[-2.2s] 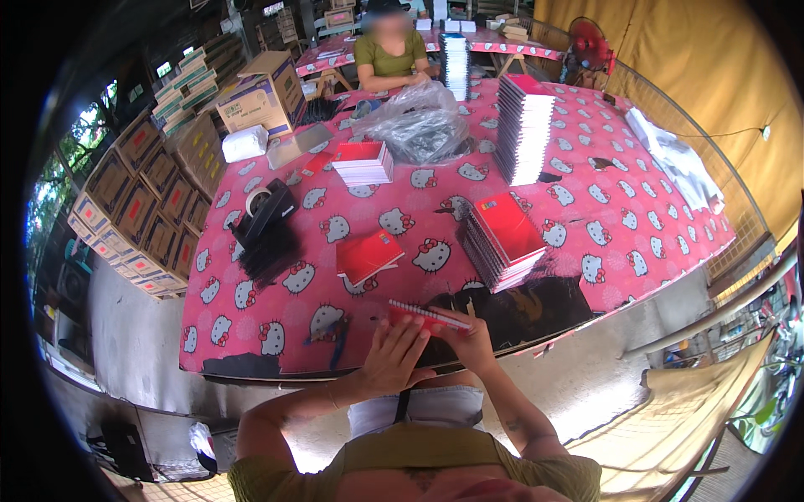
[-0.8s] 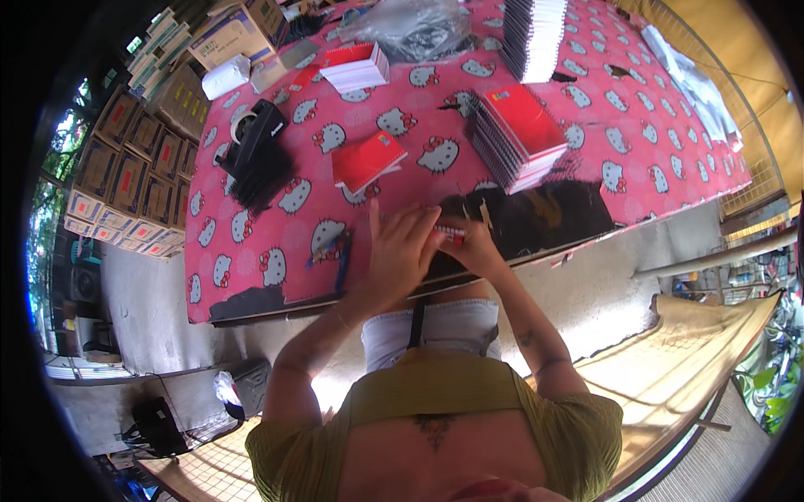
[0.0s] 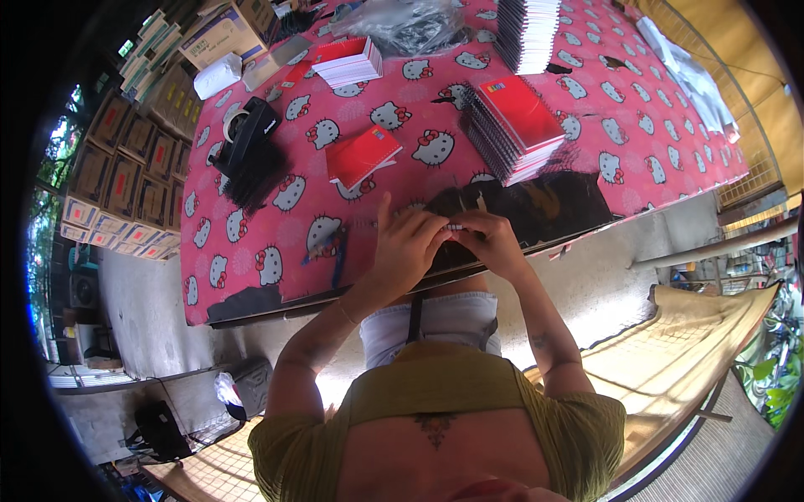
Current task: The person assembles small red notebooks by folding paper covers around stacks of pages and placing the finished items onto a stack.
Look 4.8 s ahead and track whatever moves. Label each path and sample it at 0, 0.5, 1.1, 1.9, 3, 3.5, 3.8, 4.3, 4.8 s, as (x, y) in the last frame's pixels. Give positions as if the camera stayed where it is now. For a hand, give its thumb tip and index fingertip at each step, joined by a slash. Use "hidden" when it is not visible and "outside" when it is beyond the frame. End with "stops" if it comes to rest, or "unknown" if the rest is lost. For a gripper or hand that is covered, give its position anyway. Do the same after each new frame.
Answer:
small red spiral notebook: (442, 231) (445, 235) (445, 244) (522, 108) stops
small red spiral notebook: (366, 154) (366, 154) (366, 154) (366, 154) (366, 154) (354, 154) (426, 204) (423, 215) (423, 213)
left hand: (447, 233)/(443, 221) (445, 237)/(443, 227) (440, 241)/(443, 225) (504, 137)/(521, 126) (519, 100)/(476, 111) (378, 177)/(372, 155) (413, 210)/(421, 189) (278, 183)/(272, 174) (371, 221)/(366, 206)
right hand: (454, 235)/(452, 221) (461, 229)/(459, 223) (459, 234)/(461, 228) (549, 143)/(555, 117) (536, 90)/(528, 87) (608, 96)/(609, 73) (439, 205)/(441, 174) (435, 222)/(440, 197) (433, 214)/(429, 202)

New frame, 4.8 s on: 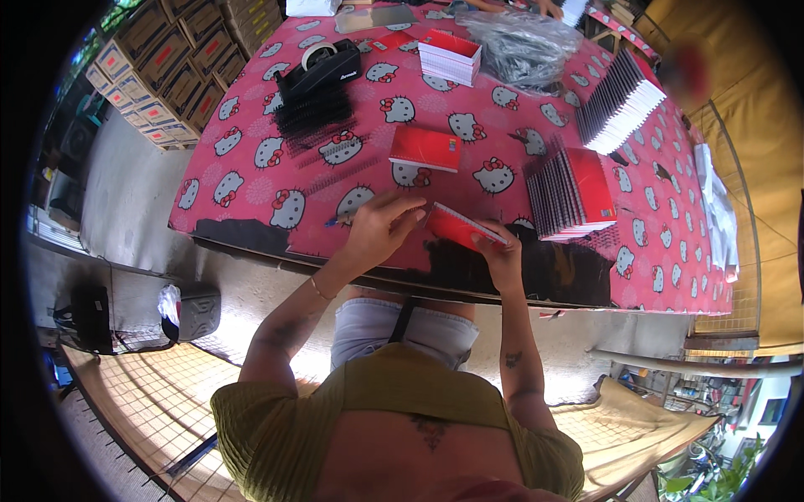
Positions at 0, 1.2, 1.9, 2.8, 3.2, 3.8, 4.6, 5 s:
small red spiral notebook: (467, 231) (477, 236) (477, 248) (459, 243) (466, 249) (477, 256) (613, 176) (594, 184)
left hand: (419, 215)/(423, 200) (453, 263)/(453, 215) (476, 232)/(462, 169) (463, 294)/(467, 245) (478, 271)/(479, 218) (474, 259)/(478, 247) (614, 147)/(623, 132) (576, 171)/(560, 139)
right hand: (473, 235)/(473, 223) (482, 241)/(486, 228) (472, 245)/(474, 228) (466, 250)/(465, 232) (459, 254)/(458, 235) (493, 263)/(492, 247) (628, 189)/(633, 166) (610, 186)/(621, 167)

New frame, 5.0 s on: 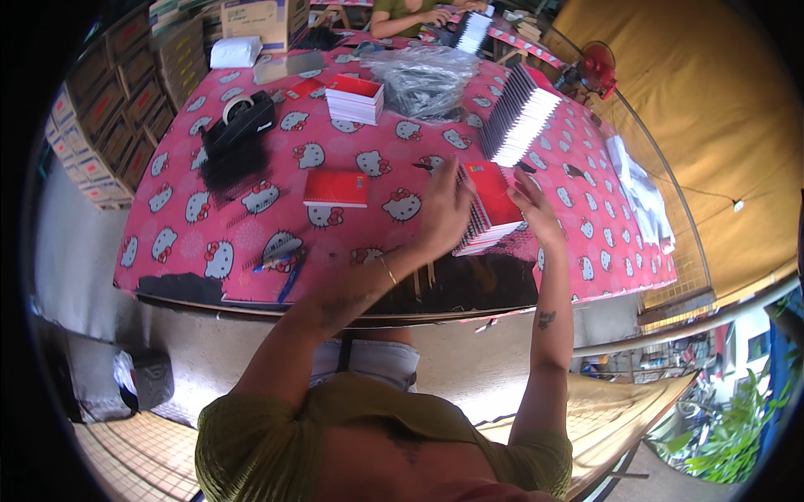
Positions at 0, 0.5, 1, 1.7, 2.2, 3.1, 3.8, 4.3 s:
small red spiral notebook: (337, 188) (337, 188) (397, 259) (387, 256) (386, 258) (392, 266) stops
left hand: (471, 183)/(452, 157) (427, 209)/(424, 186) (378, 265)/(395, 244) (343, 246)/(347, 230) (346, 241)/(343, 238) (374, 254)/(370, 235) (400, 259)/(383, 206) (395, 279)/(387, 230)
right hand: (510, 190)/(519, 171) (524, 198)/(543, 173) (401, 262)/(419, 230) (395, 262)/(396, 251) (395, 263)/(396, 253) (400, 268)/(402, 258) (394, 271)/(396, 259) (389, 272)/(399, 253)

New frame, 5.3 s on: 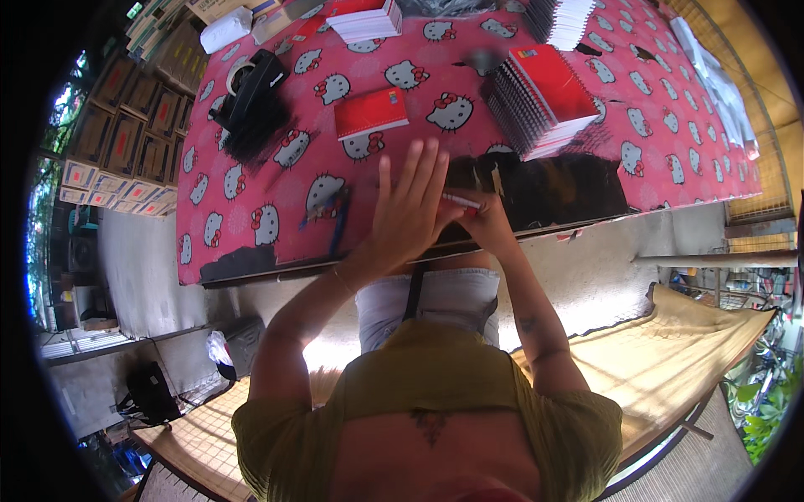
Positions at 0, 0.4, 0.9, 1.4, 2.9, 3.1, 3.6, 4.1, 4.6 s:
small red spiral notebook: (448, 203) (448, 207) (425, 197) (444, 202) (552, 83) stops
small red spiral notebook: (371, 112) (371, 112) (371, 112) (371, 112) (371, 112) (383, 109) (450, 180) (441, 179) (441, 180)
left hand: (457, 209)/(442, 157) (454, 214)/(449, 171) (462, 245)/(451, 195) (452, 198)/(449, 188) (496, 91)/(509, 80) (408, 110)/(411, 96) (433, 178)/(436, 151) (321, 142)/(321, 128) (384, 173)/(383, 168)
right hand: (447, 210)/(440, 191) (445, 212)/(439, 194) (444, 203)/(437, 187) (445, 201)/(448, 177) (594, 131)/(607, 109) (628, 165)/(636, 151) (455, 181)/(465, 153) (444, 184)/(444, 172) (445, 183)/(444, 170)

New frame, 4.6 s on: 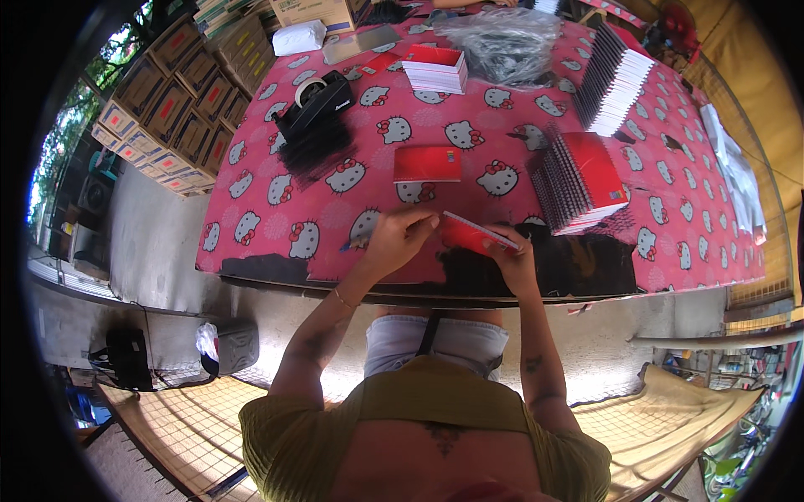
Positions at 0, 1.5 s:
left hand: (434, 220)/(434, 215) (474, 250)/(463, 192)

